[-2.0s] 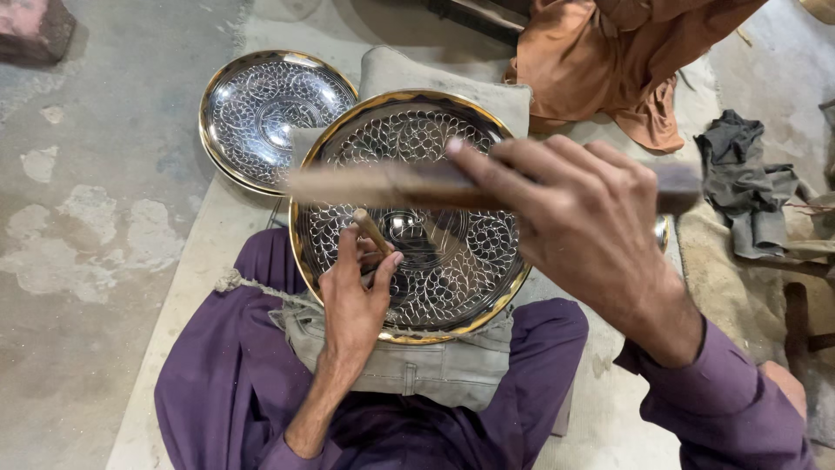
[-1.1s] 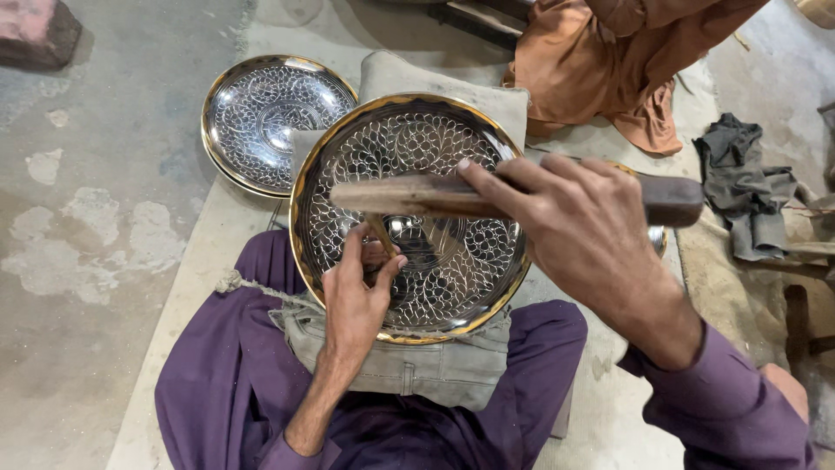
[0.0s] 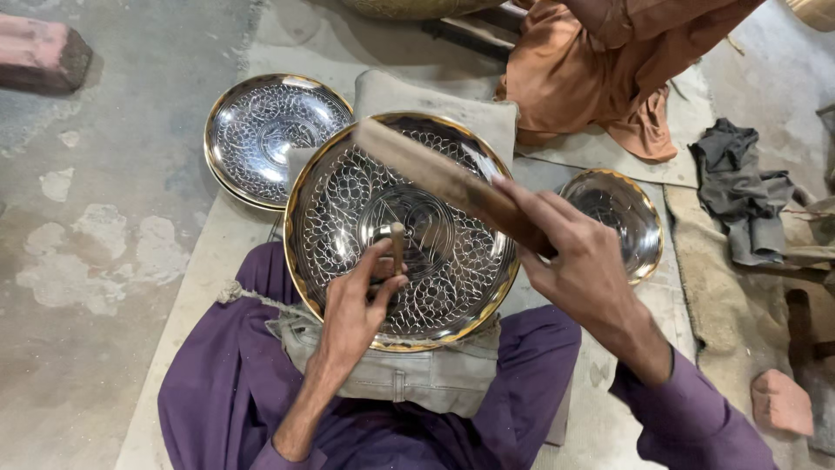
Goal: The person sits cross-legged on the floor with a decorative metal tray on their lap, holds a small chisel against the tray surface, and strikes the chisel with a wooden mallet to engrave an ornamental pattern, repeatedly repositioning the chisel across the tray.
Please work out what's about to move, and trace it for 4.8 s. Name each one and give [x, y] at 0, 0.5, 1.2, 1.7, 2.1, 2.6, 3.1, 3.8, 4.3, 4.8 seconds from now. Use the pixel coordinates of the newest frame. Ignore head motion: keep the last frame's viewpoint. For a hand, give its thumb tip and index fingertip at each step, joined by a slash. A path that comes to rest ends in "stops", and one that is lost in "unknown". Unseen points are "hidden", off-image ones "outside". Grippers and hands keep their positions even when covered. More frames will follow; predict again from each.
wooden mallet stick: [470, 196] [558, 268] [487, 406] [528, 352] [548, 321] [551, 272] [567, 363] [574, 313] [555, 275] [546, 271]
small chisel: [397, 251] [271, 279] hidden hidden hidden [212, 292] [365, 239] [427, 249] [447, 263] [456, 269]
left hand: [397, 280]/[393, 248] [295, 293]/[269, 270] [305, 281]/[308, 262] [330, 280]/[327, 253] [320, 294]/[319, 267] [211, 288]/[211, 278] [377, 275]/[364, 225] [419, 278]/[431, 234] [431, 284]/[458, 249] [423, 287]/[462, 255]
right hand: [520, 241]/[501, 179] [556, 309]/[578, 270] [467, 421]/[499, 373] [508, 364]/[513, 339] [518, 327]/[528, 310] [512, 285]/[535, 268] [520, 354]/[537, 352] [529, 351]/[543, 339] [528, 327]/[549, 302] [543, 322]/[561, 277]

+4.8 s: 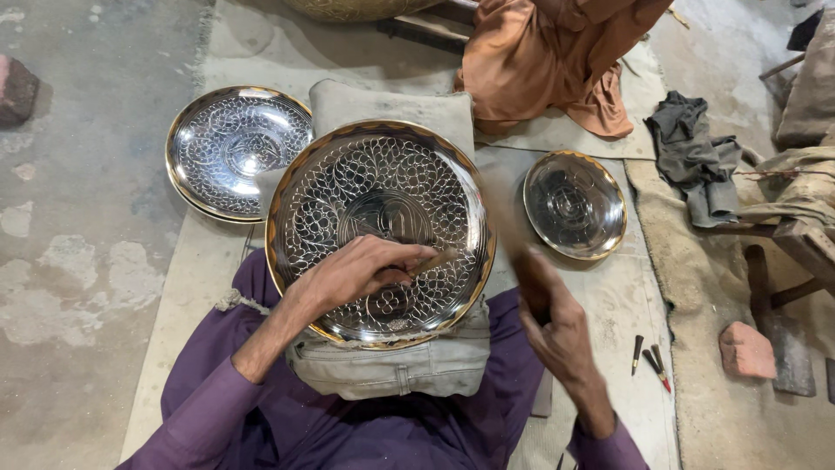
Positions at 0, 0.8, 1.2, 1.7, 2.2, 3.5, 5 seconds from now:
wooden mallet stick: [519, 255] [454, 214] [502, 207] [476, 243] [480, 236] [528, 279] [492, 257]
small chisel: [432, 262] [393, 240] [409, 246] [407, 252] [417, 251] [409, 244] [433, 260]
left hand: [402, 283]/[436, 248] [395, 266]/[389, 232] [402, 274]/[407, 236] [403, 275]/[406, 234] [405, 275]/[414, 237] [401, 270]/[420, 239] [408, 279]/[432, 249]
right hand: [521, 303]/[533, 258] [509, 250]/[481, 194] [506, 266]/[518, 206] [530, 279]/[521, 232] [530, 280]/[523, 237] [512, 310]/[522, 291] [511, 303]/[524, 278]

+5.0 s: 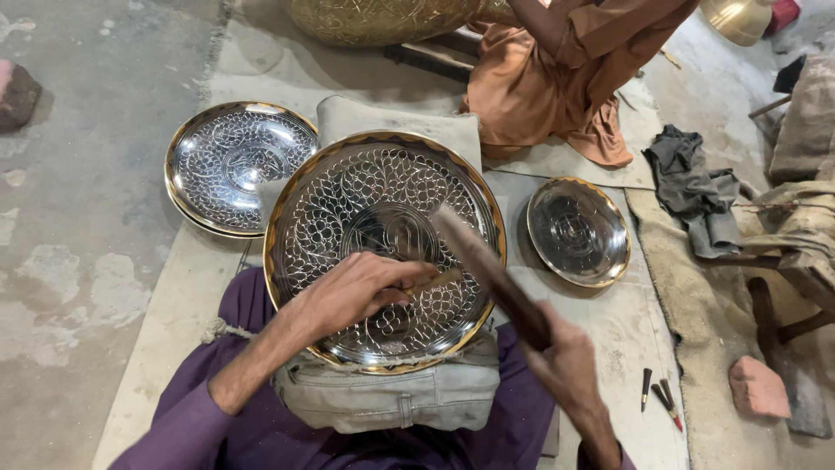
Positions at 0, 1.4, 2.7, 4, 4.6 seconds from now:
wooden mallet stick: [496, 281] [415, 187] [502, 311] [532, 312] [529, 318]
small chisel: [436, 282] [378, 262] [441, 307] [438, 297] [437, 289]
left hand: [410, 302]/[436, 270] [390, 291]/[373, 257] [411, 315]/[442, 292] [398, 308]/[441, 279] [391, 300]/[432, 274]
right hand: [515, 330]/[529, 304] [493, 250]/[464, 188] [516, 349]/[532, 323] [516, 341]/[528, 321] [512, 340]/[520, 313]

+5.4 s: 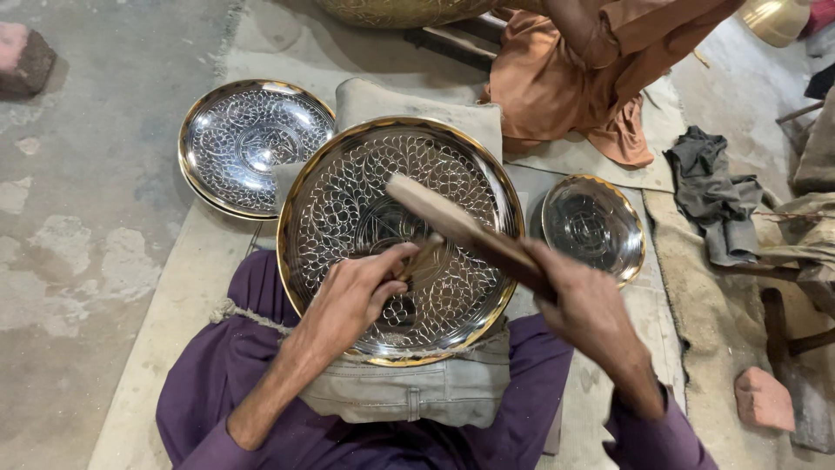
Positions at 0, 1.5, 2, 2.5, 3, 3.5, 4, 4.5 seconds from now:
wooden mallet stick: [485, 244] [502, 195] [511, 303] [546, 299] [557, 287] [559, 283] [550, 268] [510, 266]
small chisel: [420, 257] [414, 261] [440, 291] [432, 266] [439, 277] [436, 277] [435, 271] [433, 270]
left hand: [404, 290]/[416, 249] [400, 295]/[410, 257] [393, 304]/[442, 275] [409, 294]/[431, 252] [405, 301]/[438, 264] [400, 302]/[430, 262] [406, 298]/[432, 254] [401, 290]/[432, 250]
right hand: [536, 281]/[530, 235] [521, 283]/[516, 228] [528, 346]/[536, 318] [532, 347]/[552, 315] [539, 342]/[561, 303] [533, 330]/[556, 289] [550, 325]/[573, 276] [547, 317]/[549, 261]

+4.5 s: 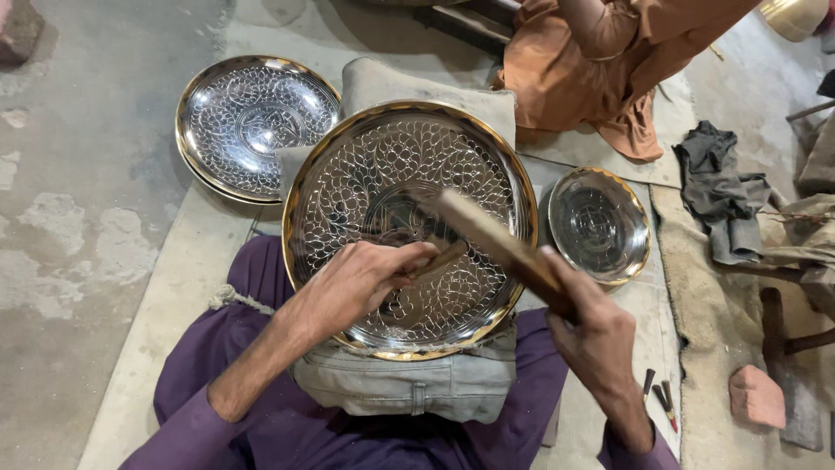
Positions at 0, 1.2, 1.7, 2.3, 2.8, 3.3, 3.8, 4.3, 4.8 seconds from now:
wooden mallet stick: [515, 258] [415, 184] [418, 184] [490, 251] [545, 343] [549, 310] [510, 274] [513, 245] [489, 229]
small chisel: [438, 261] [369, 256] [368, 256] [421, 265] [444, 295] [421, 253] [421, 265] [411, 255] [379, 261]
left hand: [405, 280]/[438, 240] [389, 279]/[368, 250] [392, 278]/[374, 247] [402, 293]/[421, 252] [405, 298]/[449, 282] [403, 287]/[422, 240] [407, 290]/[430, 240] [398, 284]/[411, 239] [388, 284]/[373, 237]
right hand: [550, 311]/[556, 255] [500, 237]/[452, 167] [502, 238]/[458, 169] [542, 291]/[536, 236] [529, 367]/[553, 336] [536, 358]/[559, 315] [550, 314]/[563, 268] [547, 269]/[533, 219] [519, 246]/[487, 188]

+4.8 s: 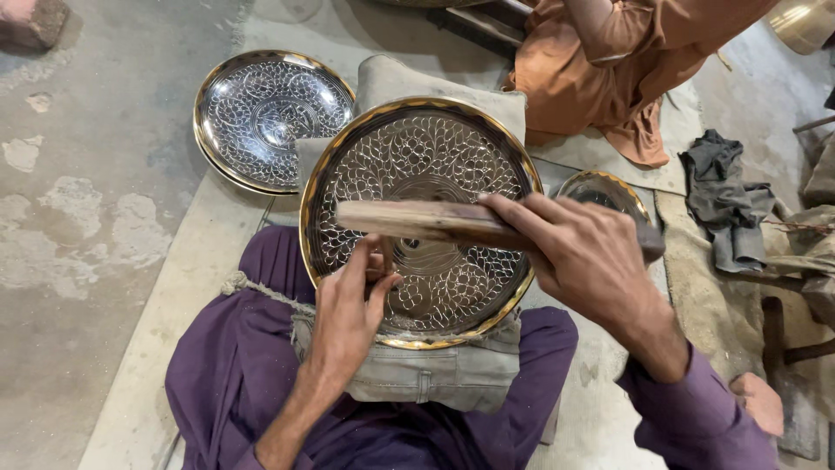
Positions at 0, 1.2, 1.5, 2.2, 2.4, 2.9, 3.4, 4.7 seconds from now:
wooden mallet stick: [496, 226] [404, 198] [477, 226] [546, 254] [572, 287] [559, 329] [544, 374] [502, 245]
small chisel: [386, 255] [362, 262] [375, 263] [434, 264] [442, 277] [445, 284] [449, 306] [408, 254]
left hand: [395, 277]/[381, 231] [391, 278]/[366, 261] [395, 277]/[374, 247] [415, 293]/[433, 251] [409, 304]/[440, 265] [413, 303]/[445, 271] [413, 309]/[449, 293] [402, 284]/[408, 240]
right hand: [525, 243]/[496, 185] [490, 218]/[434, 175] [499, 229]/[456, 180] [541, 308]/[544, 258] [534, 336]/[545, 301] [533, 369]/[549, 331] [525, 384]/[541, 354] [551, 276]/[535, 213]

